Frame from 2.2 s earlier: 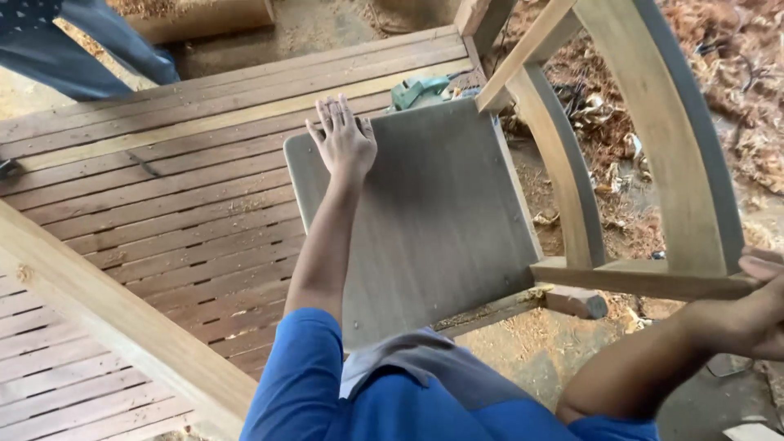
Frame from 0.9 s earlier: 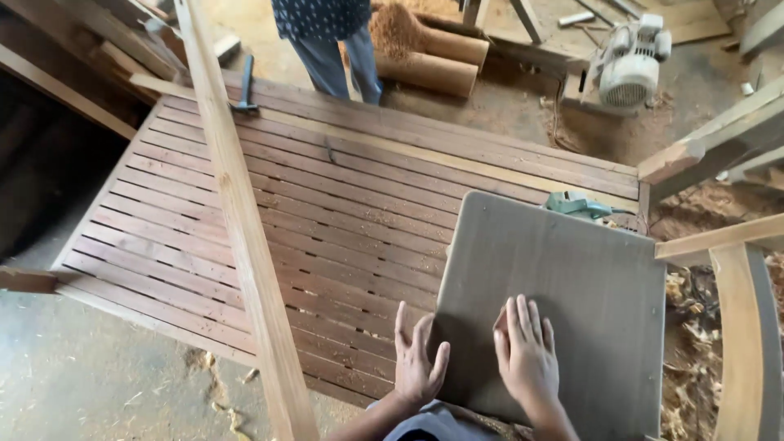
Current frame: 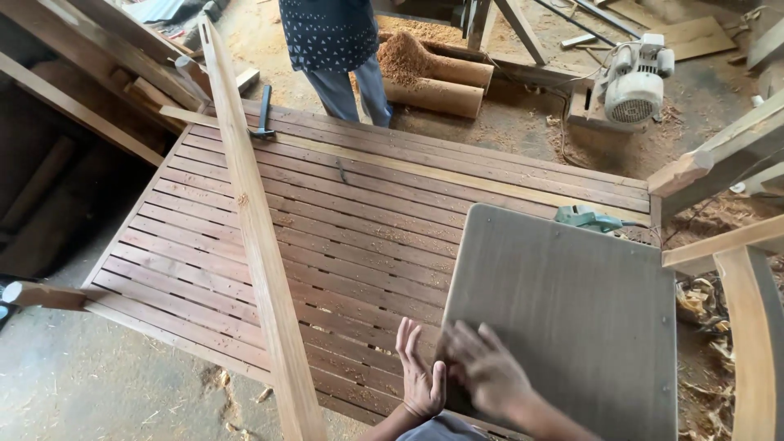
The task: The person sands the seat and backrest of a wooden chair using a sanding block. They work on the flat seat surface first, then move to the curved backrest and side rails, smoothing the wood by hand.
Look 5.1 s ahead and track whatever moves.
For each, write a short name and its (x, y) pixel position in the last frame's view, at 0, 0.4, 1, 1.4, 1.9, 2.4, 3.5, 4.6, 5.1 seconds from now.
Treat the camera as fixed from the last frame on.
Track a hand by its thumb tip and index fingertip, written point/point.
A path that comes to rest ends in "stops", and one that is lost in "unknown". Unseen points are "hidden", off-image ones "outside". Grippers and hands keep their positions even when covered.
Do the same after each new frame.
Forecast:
small folded sandpaper pad: (456, 348) (457, 342) (458, 334) (458, 329) (503, 365) (564, 236) outside (619, 414) (632, 258)
left hand: (438, 365)/(418, 328) (440, 362)/(420, 328) (439, 356)/(433, 331) (442, 368)/(437, 335) (443, 361)/(441, 338) (464, 369)/(439, 324) outside outside/(542, 428) (497, 382)/(488, 358)
right hand: (453, 376)/(443, 337) (465, 315)/(464, 284) (470, 252)/(474, 225) (466, 355)/(451, 319) (504, 373)/(500, 341) (557, 242)/(568, 220) outside (616, 418)/(618, 395) (630, 273)/(630, 248)

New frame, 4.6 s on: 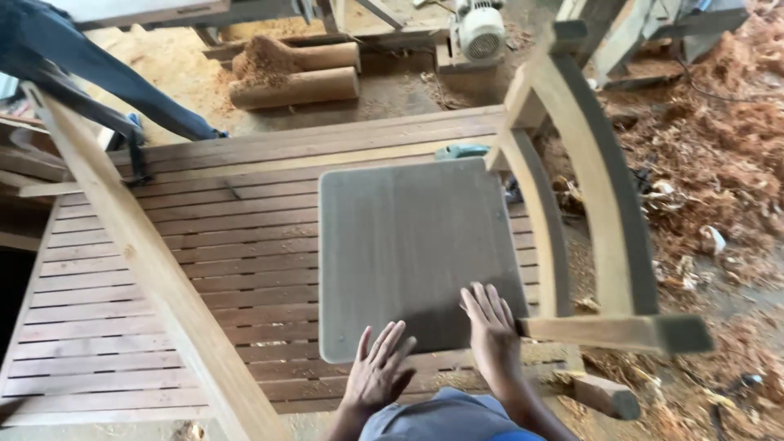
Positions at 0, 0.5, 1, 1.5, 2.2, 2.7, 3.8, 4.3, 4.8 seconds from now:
small folded sandpaper pad: (472, 305) (462, 173) (446, 240) (438, 213) (454, 166) (456, 165) (467, 176) (463, 209) (419, 241)
left hand: (410, 366)/(416, 343) (362, 320)/(352, 303) stops
right hand: (471, 309)/(466, 290) (465, 186)/(458, 165) (448, 244)/(442, 225) (444, 217)/(432, 197) (452, 182)/(446, 163) (453, 179)/(448, 162) (454, 180)/(467, 164) (443, 218)/(471, 193) (398, 257)/(424, 226)

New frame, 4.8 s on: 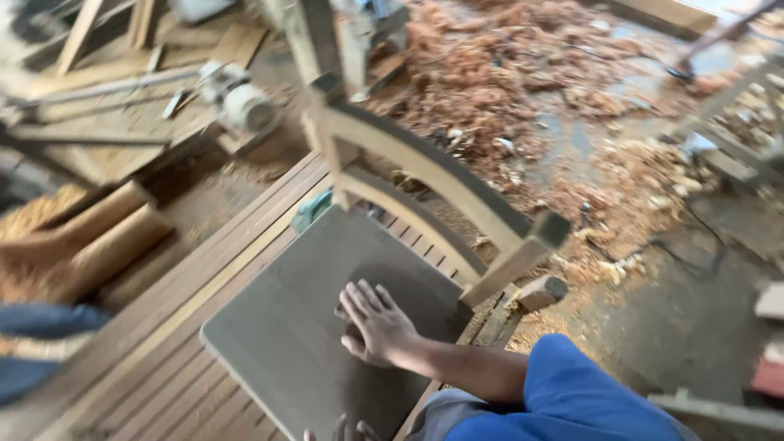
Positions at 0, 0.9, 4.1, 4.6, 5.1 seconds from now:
small folded sandpaper pad: (349, 310) (265, 276) (362, 228) (380, 233) (387, 279)
left hand: (357, 406)/(346, 402) (347, 426)/(342, 424) unknown
right hand: (344, 339)/(343, 294) (253, 304)/(258, 261) (355, 245)/(355, 217) (372, 249)/(378, 220) (379, 300)/(376, 262)

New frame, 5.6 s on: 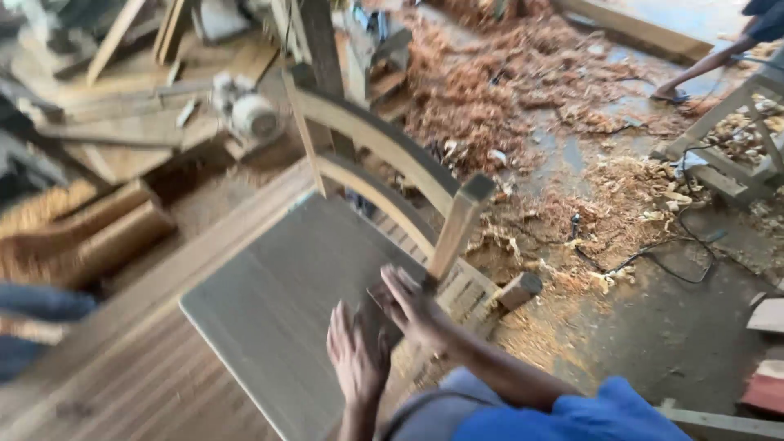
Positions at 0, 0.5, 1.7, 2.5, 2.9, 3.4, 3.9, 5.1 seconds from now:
small folded sandpaper pad: (383, 298) (425, 284) hidden (412, 320) (409, 325) (424, 331) (369, 391) (466, 236)
left hand: (382, 332)/(360, 308) (428, 287)/(406, 264) (402, 308)/(381, 288) (453, 340)/(398, 305) (428, 334)/(383, 317) (420, 344)/(424, 324) (361, 375)/(359, 371) (476, 236)/(467, 226)
right hand: (388, 306)/(385, 271) (513, 128)/(450, 146) (484, 172)/(473, 193) (483, 170)/(474, 183) (483, 173)/(473, 184) (494, 173)/(482, 181) (478, 168)/(474, 178) (480, 169)/(481, 170)

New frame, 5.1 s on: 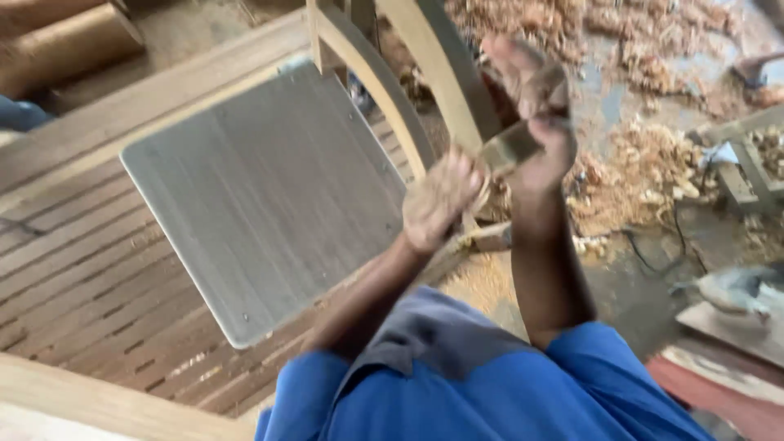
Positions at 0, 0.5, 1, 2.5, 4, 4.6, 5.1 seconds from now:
small folded sandpaper pad: (473, 186) (514, 157) (473, 195) (484, 199) (473, 203) (463, 189) (433, 229)
left hand: (484, 188)/(479, 176) (490, 175)/(493, 161) (468, 213)/(486, 192) (479, 217)/(496, 192) (478, 217)/(492, 197) (468, 197)/(479, 176) (428, 241)/(438, 214)
right hand: (528, 114)/(529, 117) (537, 114)/(536, 107) (543, 118)/(534, 118) (540, 119)/(508, 133) (545, 113)/(502, 128) (548, 114)/(507, 130) (554, 115)/(519, 132)

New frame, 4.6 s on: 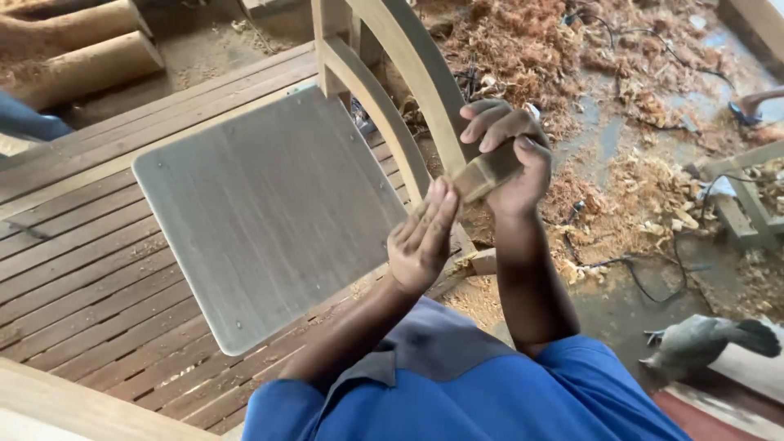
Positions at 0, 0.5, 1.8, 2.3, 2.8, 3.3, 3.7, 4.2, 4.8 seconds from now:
small folded sandpaper pad: (446, 203) (420, 242) (421, 236) (407, 231) (401, 231) (453, 206) (452, 217) (483, 217) (377, 234)
left hand: (451, 212)/(460, 192) (415, 254)/(425, 228) (425, 237)/(419, 217) (408, 233)/(407, 212) (407, 231)/(414, 219) (431, 237)/(437, 202) (451, 224)/(453, 203) (460, 218)/(469, 203) (378, 232)/(375, 210)
right hand: (523, 136)/(487, 150) (529, 137)/(498, 152) (525, 136)/(509, 146) (520, 138)/(500, 144) stops

